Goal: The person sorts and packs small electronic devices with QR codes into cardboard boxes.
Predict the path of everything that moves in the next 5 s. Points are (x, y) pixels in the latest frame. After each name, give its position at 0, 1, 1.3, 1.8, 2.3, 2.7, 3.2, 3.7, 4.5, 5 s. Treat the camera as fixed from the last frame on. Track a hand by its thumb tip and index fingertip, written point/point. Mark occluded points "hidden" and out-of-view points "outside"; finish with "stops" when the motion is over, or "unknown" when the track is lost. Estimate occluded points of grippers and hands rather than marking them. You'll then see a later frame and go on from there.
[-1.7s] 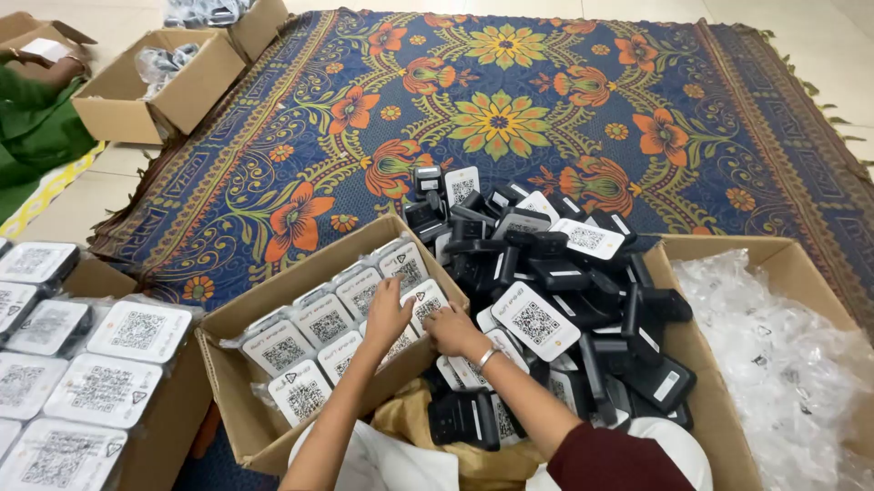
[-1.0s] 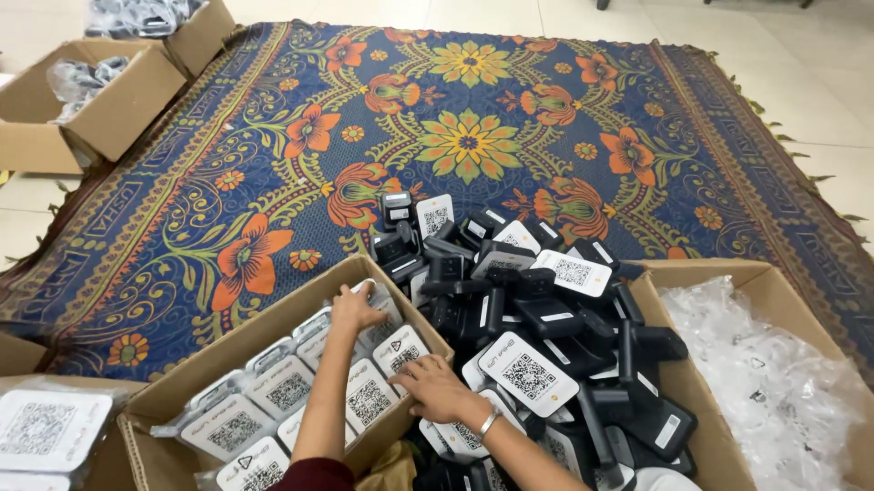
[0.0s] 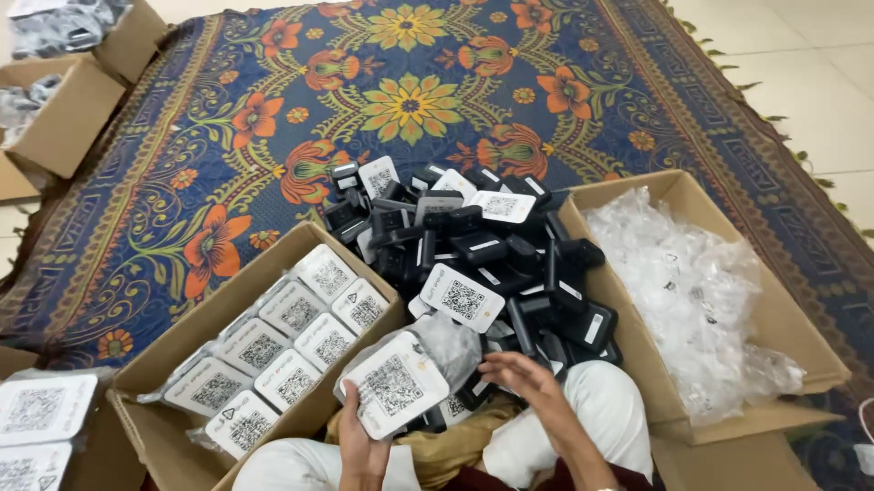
black device with white QR face: (396, 385) (446, 383) (467, 382) (517, 390) (587, 336) (572, 221) (554, 227) hidden hidden hidden
clear plastic bag: (423, 361) (481, 368) (484, 379) (515, 384) (484, 342) (418, 313) (490, 315) (580, 341) (629, 293) hidden
left hand: (346, 381)/(370, 365) (381, 373)/(406, 359) (406, 362)/(433, 347) (451, 342)/(489, 335) (426, 326)/(455, 330) (349, 344)/(371, 340) (415, 335)/(433, 317) (518, 302)/(518, 290) (593, 339)/(593, 324) (576, 342)/(579, 330)
right hand: (499, 366)/(483, 356) (555, 354)/(541, 344) (517, 402)/(511, 366) (546, 402)/(540, 379) (614, 335)/(594, 325) (594, 230)/(595, 222) (546, 257)/(563, 235) (606, 367)/(609, 293) (600, 291)/(590, 275) (644, 311)/(620, 292)

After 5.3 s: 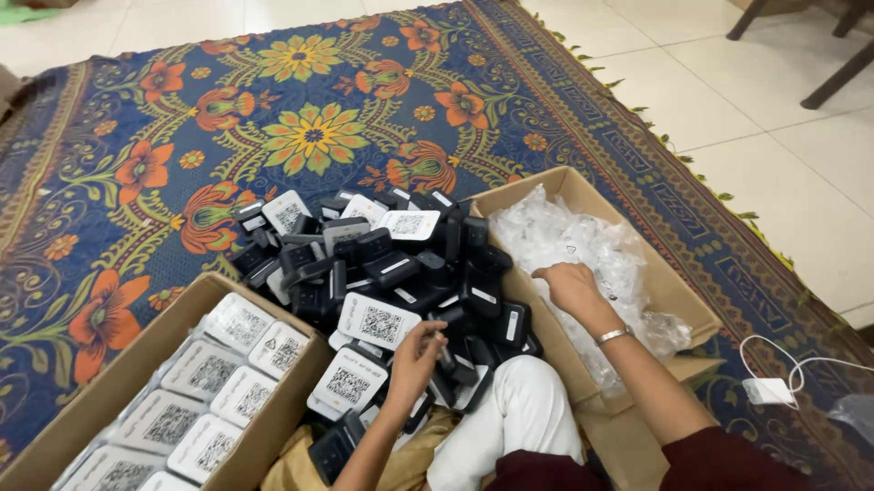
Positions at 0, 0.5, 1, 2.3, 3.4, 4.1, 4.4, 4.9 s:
black device with white QR face: (199, 371) (199, 371) (199, 350) (379, 382) (379, 381) (422, 395) (452, 382) (476, 309)
clear plastic bag: (198, 368) (198, 368) (197, 348) (403, 374) (407, 377) (431, 389) (425, 380) (352, 373)
left hand: (438, 339)/(443, 325) (266, 334)/(262, 325) (229, 337)/(211, 316) (342, 375)/(360, 362) (321, 364)/(345, 358) (364, 365)/(393, 358) (363, 357)/(382, 335) (274, 411)/(302, 392)
right hand: (558, 285)/(532, 273) (308, 383)/(283, 355) (303, 398)/(271, 371) (479, 344)/(451, 350) (472, 354)/(474, 366) (459, 389)/(450, 376) (483, 373)/(475, 363) (507, 303)/(490, 299)

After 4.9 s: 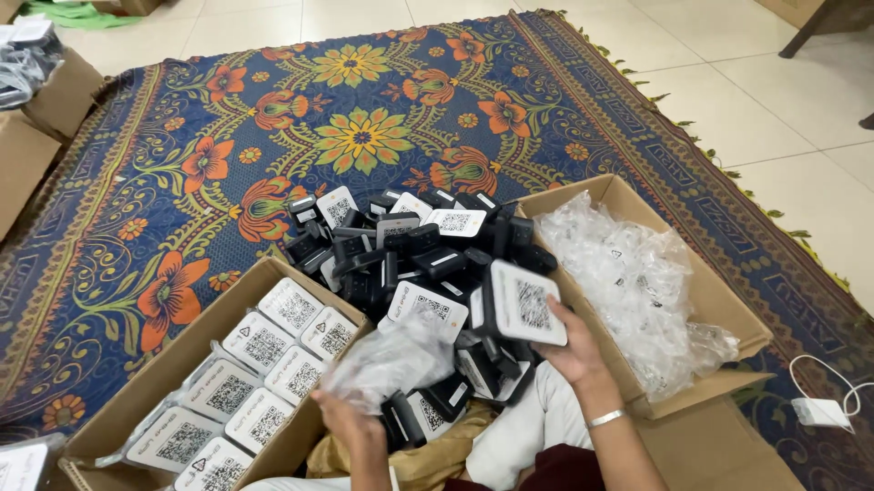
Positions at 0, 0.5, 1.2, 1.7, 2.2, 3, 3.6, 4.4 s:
black device with white QR face: (520, 304) (466, 286) (459, 293) stops
clear plastic bag: (389, 361) (392, 342) (454, 326) (596, 294) (570, 316) hidden hidden hidden
black device with white QR face: (224, 390) (224, 390) (224, 390) (224, 390) (224, 390) (224, 390) (224, 390) (217, 368)
clear plastic bag: (223, 387) (223, 387) (223, 387) (223, 387) (223, 387) (223, 387) (223, 387) (211, 366)
left hand: (315, 391)/(340, 377) (318, 391)/(334, 373) (390, 347)/(399, 328) (566, 342)/(553, 313) (553, 361)/(545, 338) (511, 360)/(507, 341) (390, 337)/(383, 319) (228, 364)/(217, 339)
right hand: (552, 300)/(534, 296) (478, 314)/(470, 278) (514, 315)/(517, 275) (586, 316)/(591, 282) (547, 310)/(539, 304) (576, 308)/(572, 294) (396, 329)/(386, 321) (305, 386)/(283, 369)

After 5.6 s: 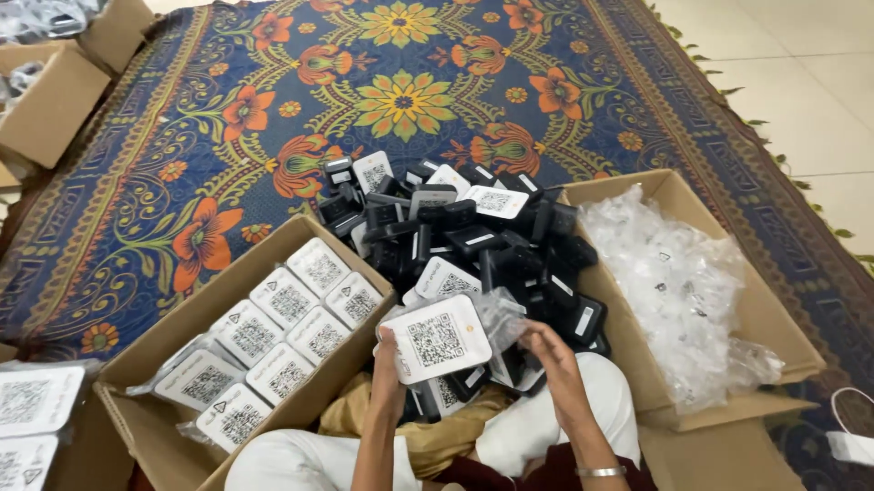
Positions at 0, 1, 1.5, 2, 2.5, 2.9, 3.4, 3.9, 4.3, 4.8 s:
black device with white QR face: (437, 338) (525, 366) (660, 351) (672, 318) (604, 331) (590, 337) (593, 338) stops
clear plastic bag: (462, 336) (523, 359) (618, 303) (533, 245) (474, 257) (507, 285) (568, 317) (614, 318) (706, 309) (658, 319)
left hand: (384, 331)/(408, 324) (465, 320)/(484, 325) (585, 256)/(586, 278) (439, 207)/(461, 214) (367, 245)/(399, 240) (405, 290)/(430, 285) (495, 319)/(509, 311) (560, 325)/(561, 308) (643, 314)/(644, 305) (647, 306)/(641, 295)
right hand: (535, 334)/(517, 324) (537, 386)/(534, 369) (685, 371)/(667, 359) (687, 341)/(666, 333) (602, 325)/(613, 329) (553, 341)/(573, 324) (574, 353)/(579, 331) (607, 355)/(686, 312) (708, 333)/(749, 303) (626, 310)/(625, 303)

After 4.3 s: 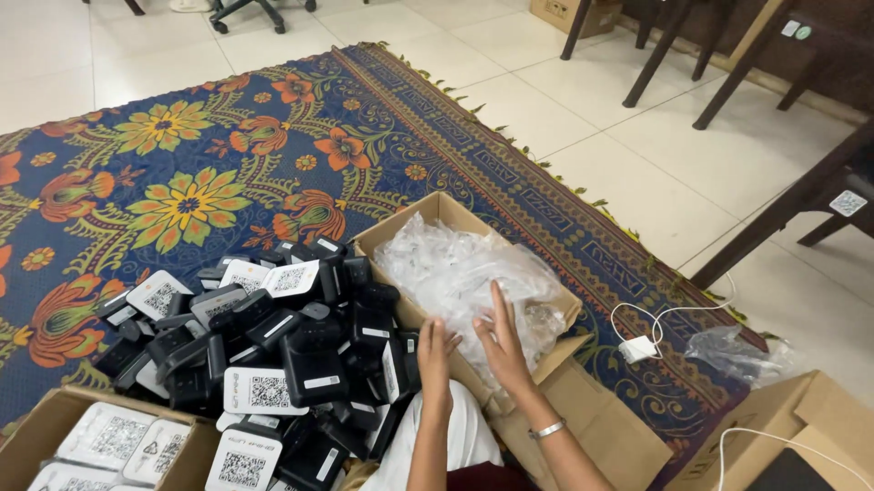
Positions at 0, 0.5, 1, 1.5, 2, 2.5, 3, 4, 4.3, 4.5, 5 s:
clear plastic bag: (464, 303) (461, 317) (459, 337) hidden hidden hidden hidden hidden hidden hidden hidden
clear plastic bag: outside outside outside outside outside outside outside outside outside outside (230, 481)
left hand: (434, 323)/(438, 312) (434, 315)/(433, 304) (423, 339)/(423, 328) (424, 342)/(423, 326) (352, 371)/(349, 351) (100, 485)/(79, 469) outside outside outside/(232, 478) outside/(251, 478) outside
right hand: (474, 322)/(495, 282) (438, 318)/(438, 311) (438, 326)/(442, 344) (447, 313)/(437, 327) (391, 351)/(402, 322) outside outside outside (352, 448)/(343, 425) (326, 444)/(322, 407) (349, 445)/(349, 437)

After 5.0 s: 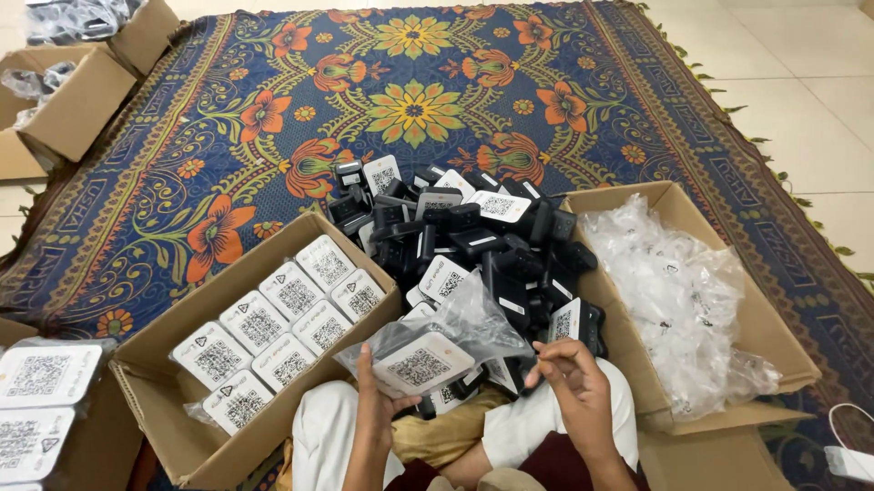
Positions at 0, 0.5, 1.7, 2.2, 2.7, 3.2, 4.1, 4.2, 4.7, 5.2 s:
black device with white QR face: (421, 361) (461, 375) (518, 383) (494, 411) (481, 381) stops
clear plastic bag: (440, 341) (475, 368) (396, 368) (409, 364) (412, 356) (618, 348) (605, 338) (604, 332) hidden hidden
left hand: (363, 349)/(400, 352) (409, 348)/(431, 358) (329, 352)/(353, 356) (335, 364)/(361, 364) (356, 359)/(370, 345) (603, 362)/(598, 339) (563, 364)/(564, 353) (564, 363)/(565, 354) (546, 351)/(548, 346) (385, 328)/(387, 318)
right hand: (539, 365)/(541, 359) (538, 374)/(524, 364) (543, 378)/(536, 375) (513, 398)/(508, 399) (476, 355)/(489, 317) (598, 378)/(615, 340) (584, 332)/(576, 332) (587, 332)/(583, 333) (619, 327)/(616, 310) (411, 307)/(398, 300)

